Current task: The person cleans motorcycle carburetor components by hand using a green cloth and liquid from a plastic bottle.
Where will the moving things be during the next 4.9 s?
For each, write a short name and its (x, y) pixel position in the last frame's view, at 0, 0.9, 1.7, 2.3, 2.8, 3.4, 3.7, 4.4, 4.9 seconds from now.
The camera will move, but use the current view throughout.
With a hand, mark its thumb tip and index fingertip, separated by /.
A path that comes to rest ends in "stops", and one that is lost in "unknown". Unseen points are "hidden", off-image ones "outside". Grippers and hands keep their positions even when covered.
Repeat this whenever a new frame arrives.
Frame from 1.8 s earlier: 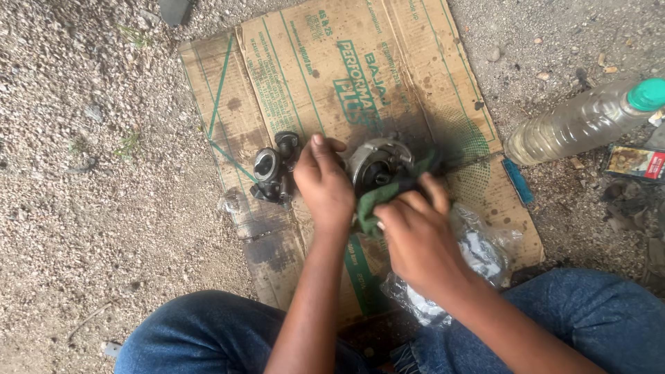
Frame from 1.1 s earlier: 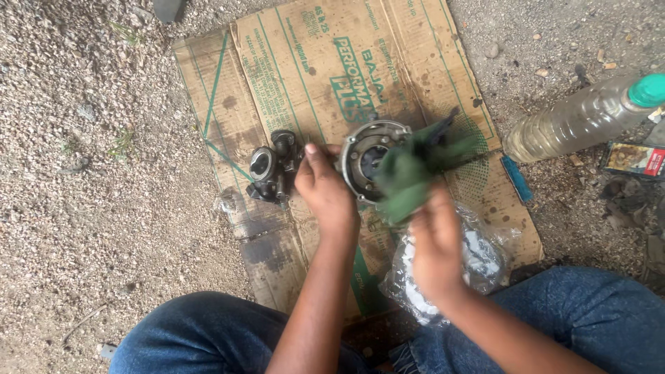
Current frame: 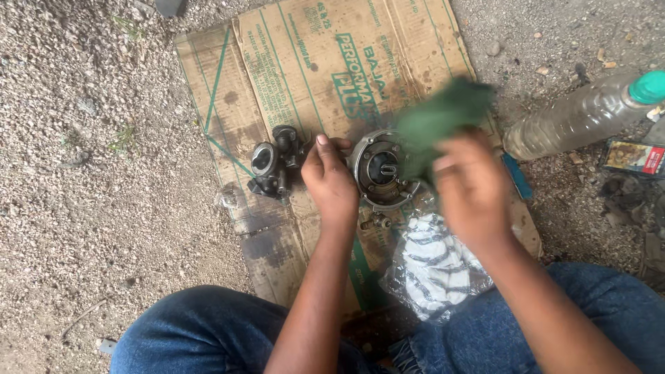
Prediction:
round silver metal carburetor housing: (386, 169) (374, 173) (381, 166) (372, 170) (374, 180) (369, 186) (384, 189) (366, 193) (381, 191)
green cloth: (439, 125) (376, 157) (493, 163) (420, 143) (449, 149) (390, 145) (452, 137) (353, 148) (478, 128)
left hand: (320, 136)/(347, 148) (309, 142)/(335, 150) (312, 137)/(344, 144) (335, 135)/(347, 149) (346, 134)/(384, 162) (333, 134)/(378, 129) (348, 126)/(360, 134) (300, 139)/(334, 164) (340, 132)/(372, 149)
right hand: (441, 163)/(436, 142) (387, 185)/(388, 173) (546, 131)/(533, 118) (444, 158)/(433, 143) (500, 129)/(491, 132) (413, 176)/(397, 167) (513, 149)/(502, 148) (382, 190)/(376, 182) (527, 126)/(527, 124)

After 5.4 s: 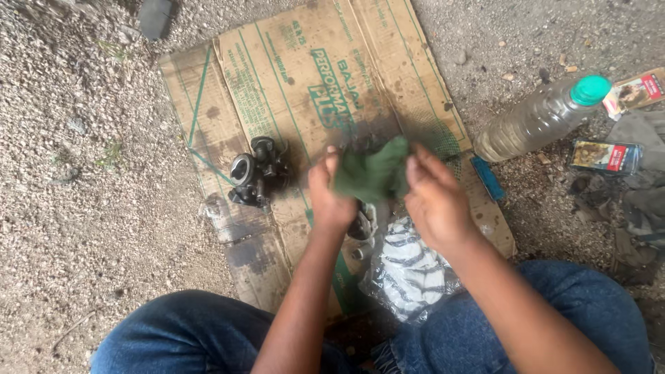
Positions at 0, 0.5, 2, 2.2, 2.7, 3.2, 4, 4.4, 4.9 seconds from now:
round silver metal carburetor housing: (366, 213) (374, 201) (395, 183) (396, 185) (396, 174) (330, 160) (335, 184) (349, 182) (361, 170)
green cloth: (372, 171) (406, 159) (422, 150) (422, 147) (423, 142) (375, 152) (462, 127) (447, 137) (402, 171)
left hand: (334, 148)/(343, 162) (338, 143)/(343, 163) (391, 178)/(375, 157) (392, 182)/(373, 160) (369, 151)/(372, 149) (327, 161)/(340, 150) (331, 159)/(390, 164) (352, 172)/(397, 179) (342, 167)/(351, 147)
right hand: (415, 161)/(398, 146) (412, 171)/(410, 162) (427, 151)/(411, 150) (430, 152)/(416, 147) (436, 153)/(420, 148) (367, 197)/(369, 193) (493, 134)/(487, 140) (444, 174)/(434, 153) (413, 171)/(406, 169)

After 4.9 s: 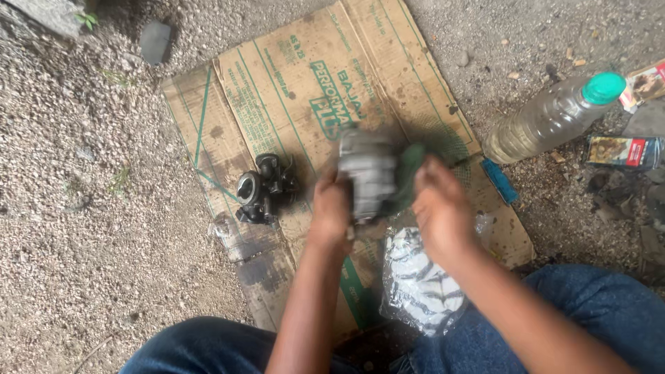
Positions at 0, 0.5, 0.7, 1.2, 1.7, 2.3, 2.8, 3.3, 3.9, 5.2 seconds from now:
round silver metal carburetor housing: (367, 177) (398, 155) (403, 160) (393, 166) (351, 161) (347, 160) (353, 157) (355, 159) (361, 159) (385, 149)
green cloth: (408, 177) (396, 207) (404, 206) (406, 217) (404, 158) (400, 171) (423, 151) (503, 154) (461, 181) (461, 181)
clear plastic bottle with green cap: (552, 119) (552, 119) (552, 119) (552, 119) (552, 119) (552, 119) (552, 119) (552, 119) (502, 171) (439, 269)
left hand: (347, 175)/(355, 153) (368, 162)/(367, 157) (376, 159)/(375, 173) (357, 164)/(368, 155) (329, 174)/(333, 173) (331, 176)/(314, 173) (327, 168)/(339, 160) (328, 171)/(342, 162) (332, 157)/(326, 141) (375, 168)/(368, 164)
right hand: (419, 177)/(412, 175) (452, 138)/(429, 133) (455, 133)/(433, 132) (451, 146)/(437, 144) (397, 181)/(395, 173) (450, 162)/(434, 163) (461, 147)/(460, 149) (569, 123)/(595, 125) (505, 185)/(515, 130) (415, 232)/(404, 214)

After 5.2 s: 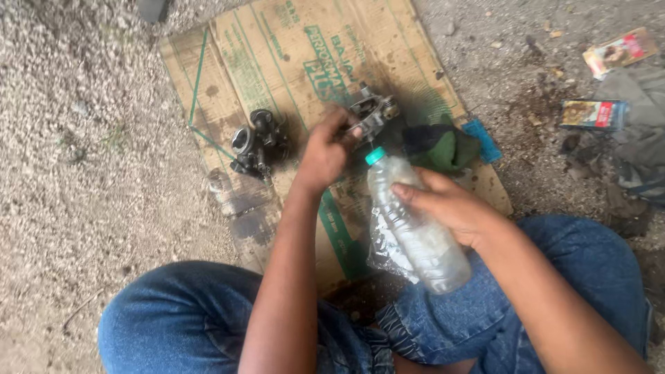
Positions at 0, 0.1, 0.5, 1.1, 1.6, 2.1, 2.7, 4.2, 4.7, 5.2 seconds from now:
round silver metal carburetor housing: (370, 114) (370, 116) (370, 120) (373, 105) (378, 109) (375, 105) (380, 105) (381, 118) stops
clear plastic bottle with green cap: (418, 222) (418, 221) (420, 221) (421, 212) (424, 207) (428, 206) (436, 208) stops
left hand: (360, 132)/(354, 129) (361, 133)/(351, 131) (362, 137)/(353, 133) (378, 117)/(362, 104) (371, 115)/(364, 112) (370, 112)/(364, 103) (376, 114)/(372, 107) (367, 122)/(365, 104) (371, 119)/(365, 114) (369, 121)/(362, 118)
right hand: (396, 188)/(387, 177) (398, 185)/(391, 176) (399, 182)/(387, 178) (406, 170)/(392, 170) (412, 164)/(395, 167) (419, 159)/(395, 171) (423, 159)/(401, 171) (420, 169)/(401, 178) (422, 164)/(404, 173) (420, 170)/(406, 177)

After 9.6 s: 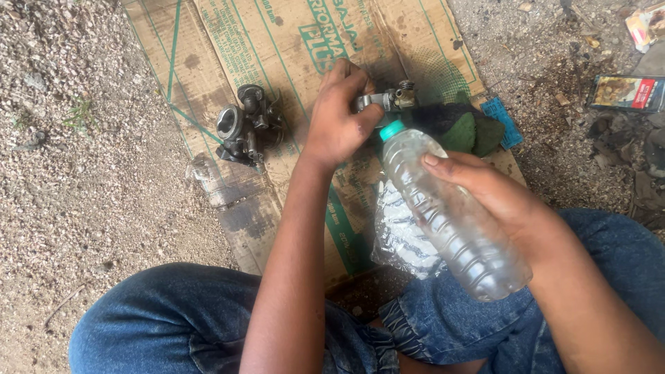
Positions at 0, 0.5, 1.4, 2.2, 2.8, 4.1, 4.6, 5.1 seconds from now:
left hand: (376, 109)/(362, 96) (376, 109)/(363, 97) (378, 108)/(365, 96) (378, 108)/(366, 98) (378, 107)/(367, 102) (382, 103)/(367, 99) (355, 80)/(364, 84) (374, 103)/(364, 98)

